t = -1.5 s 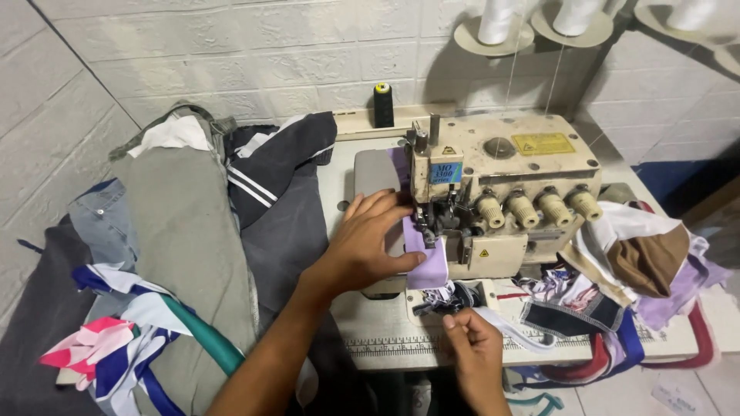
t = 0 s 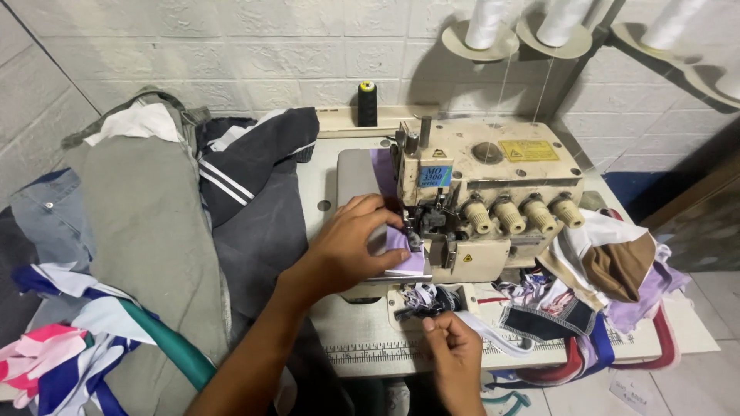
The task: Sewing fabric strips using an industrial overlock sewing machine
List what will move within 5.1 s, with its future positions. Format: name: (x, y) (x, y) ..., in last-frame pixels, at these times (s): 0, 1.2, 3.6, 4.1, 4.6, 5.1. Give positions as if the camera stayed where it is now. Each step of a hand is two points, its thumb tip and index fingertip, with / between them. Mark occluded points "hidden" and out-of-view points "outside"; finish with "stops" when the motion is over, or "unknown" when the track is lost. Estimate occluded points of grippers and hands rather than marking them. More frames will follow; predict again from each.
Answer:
purple fabric strip: (394, 225) (389, 206) hidden hidden hidden hidden
long white fabric strip: hidden hidden (368, 301) (364, 297) (406, 321) (433, 336)
left hand: (406, 256)/(401, 234) (407, 254)/(385, 217) (341, 210)/(353, 200) (347, 200)/(355, 189) (395, 246)/(408, 231) (444, 291)/(440, 296)
right hand: (426, 323)/(428, 344) (426, 323)/(429, 346) (396, 388)/(394, 375) unknown

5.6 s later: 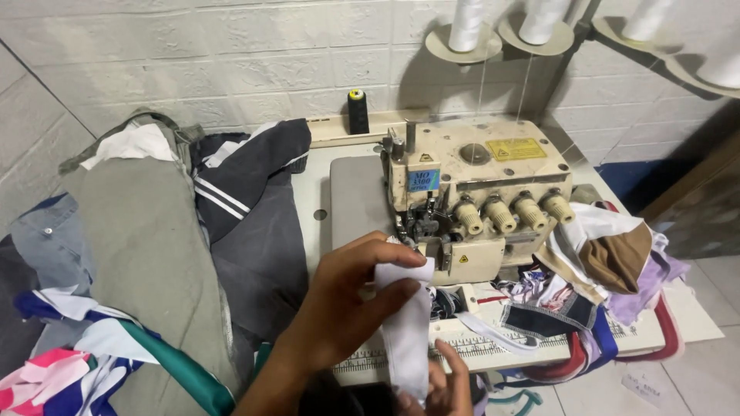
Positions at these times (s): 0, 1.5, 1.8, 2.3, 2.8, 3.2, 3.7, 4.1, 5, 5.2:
long white fabric strip: (406, 329) (434, 324) (433, 323) (426, 356) (441, 357) (434, 361) (403, 333) (372, 310) (385, 313) (402, 324)
left hand: (413, 281)/(420, 264) (412, 277)/(423, 248) (403, 269)/(403, 263) (429, 323)/(426, 322) (439, 316)/(442, 288) (441, 330)/(439, 314) (394, 297)/(406, 265) (369, 260)/(372, 238) (386, 264)/(383, 253) (409, 269)/(404, 252)
right hand: (400, 393)/(441, 341) (428, 374)/(437, 359) (443, 369)/(444, 359) (462, 371)/(424, 315) (447, 318)/(450, 310) (434, 324)/(445, 323) (417, 333)/(438, 299) (371, 304)/(405, 278) (393, 285)/(388, 287) (409, 285)/(406, 287)

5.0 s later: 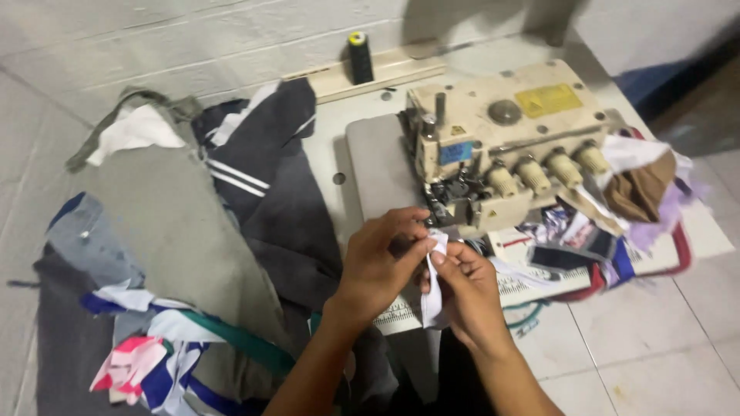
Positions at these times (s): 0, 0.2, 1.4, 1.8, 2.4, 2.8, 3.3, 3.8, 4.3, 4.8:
long white fabric strip: (432, 283) (446, 288) (465, 279) (465, 286) (467, 291) (462, 294) (457, 281) (467, 304) (459, 305) (457, 310)
left hand: (429, 241)/(425, 230) (449, 239)/(442, 224) (447, 234)/(441, 229) (445, 233)/(439, 229) (447, 235)/(439, 230) (444, 236)/(436, 231) (431, 272)/(433, 272) (470, 305)/(449, 285) (450, 296)/(461, 303) (460, 308)/(465, 300)
right hand: (434, 255)/(430, 256) (447, 250)/(443, 250) (452, 243)/(467, 249) (453, 243)/(467, 248) (451, 247)/(465, 251) (452, 257)/(463, 261) (450, 287)/(465, 287) (476, 374)/(488, 325) (471, 381)/(469, 364) outside/(448, 396)

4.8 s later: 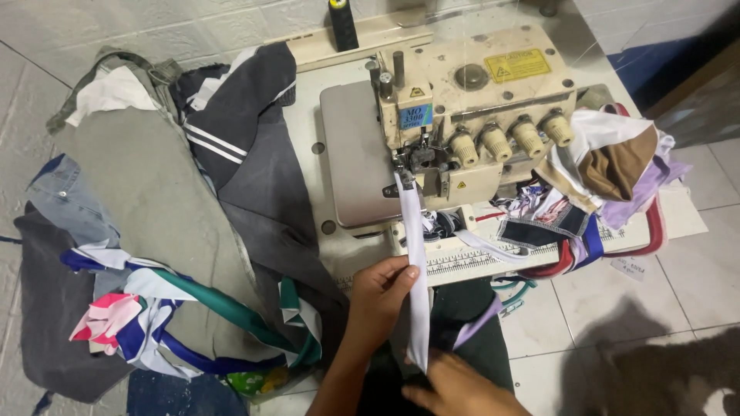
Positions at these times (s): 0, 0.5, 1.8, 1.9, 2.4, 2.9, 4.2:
long white fabric strip: (417, 275) (416, 259) (410, 266) (412, 266) (415, 264) (422, 258) (415, 255)
left hand: (415, 270)/(423, 264) (414, 272)/(417, 259) (410, 282)/(417, 280) (411, 282)/(419, 281) (418, 285)/(421, 289) (426, 294)/(428, 287) (420, 294)/(423, 294)
right hand: (407, 397)/(407, 357) (413, 253)/(407, 261) (399, 264)/(405, 269) (400, 265)/(405, 270) (406, 265)/(405, 264) (416, 253)/(413, 264) (419, 262)/(416, 258)

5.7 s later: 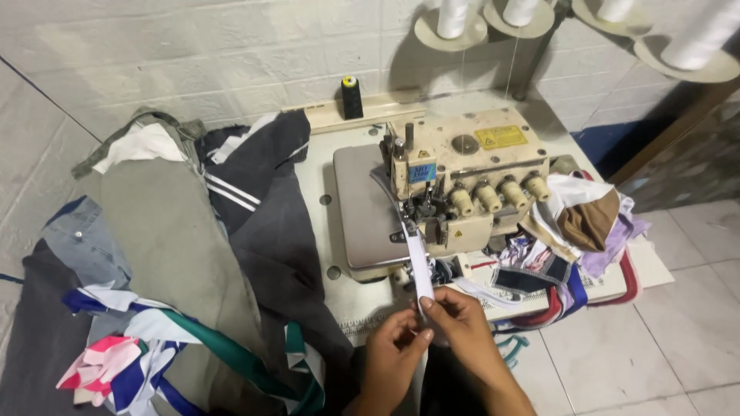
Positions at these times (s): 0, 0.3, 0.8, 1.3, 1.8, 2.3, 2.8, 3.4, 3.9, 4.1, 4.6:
long white fabric strip: (422, 277) (421, 287) (420, 293) (422, 289) (426, 286) (422, 283) (423, 281) (423, 286) (424, 285) stops
left hand: (429, 332)/(422, 316) (435, 334)/(432, 330) (427, 351)/(430, 355) (426, 354)/(427, 360) (424, 363)/(433, 376) (427, 361)/(423, 340) (429, 340)/(429, 333) (428, 348)/(428, 346) (416, 291)/(425, 290) (424, 276)/(431, 284) (429, 283)/(431, 289)
right hand: (422, 302)/(419, 309) (421, 323)/(416, 327) (420, 341)/(414, 337) (420, 334)/(418, 348) (431, 344)/(430, 358) (426, 326)/(421, 333) (428, 324)/(418, 325) (426, 331)/(421, 337) (429, 334)/(422, 337) (429, 335)/(425, 343) (433, 340)/(429, 346)

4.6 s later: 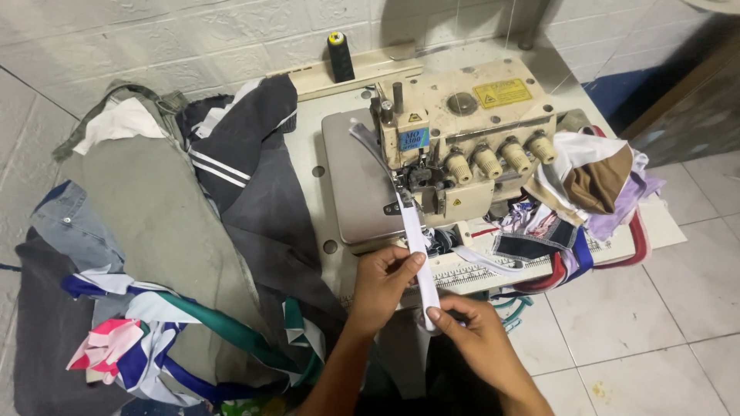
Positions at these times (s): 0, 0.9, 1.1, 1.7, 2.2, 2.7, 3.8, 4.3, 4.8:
long white fabric strip: (417, 252) (414, 238) (413, 238) (415, 249) (413, 246) (413, 244) (413, 242) stops
left hand: (422, 257)/(425, 262) (420, 253)/(420, 254) (422, 259)/(419, 262) (417, 287)/(415, 275) (419, 296)/(410, 279) (419, 294)/(405, 275) (419, 292)/(408, 280) (418, 298)/(403, 280) (422, 296)/(412, 279)
right hand: (428, 313)/(424, 319) (420, 274)/(416, 284) (416, 275)/(414, 289) (429, 368)/(422, 365) (419, 287)/(413, 285) (416, 270)/(415, 278) (422, 274)/(414, 273) (416, 280)/(412, 281) (414, 250)/(413, 258)

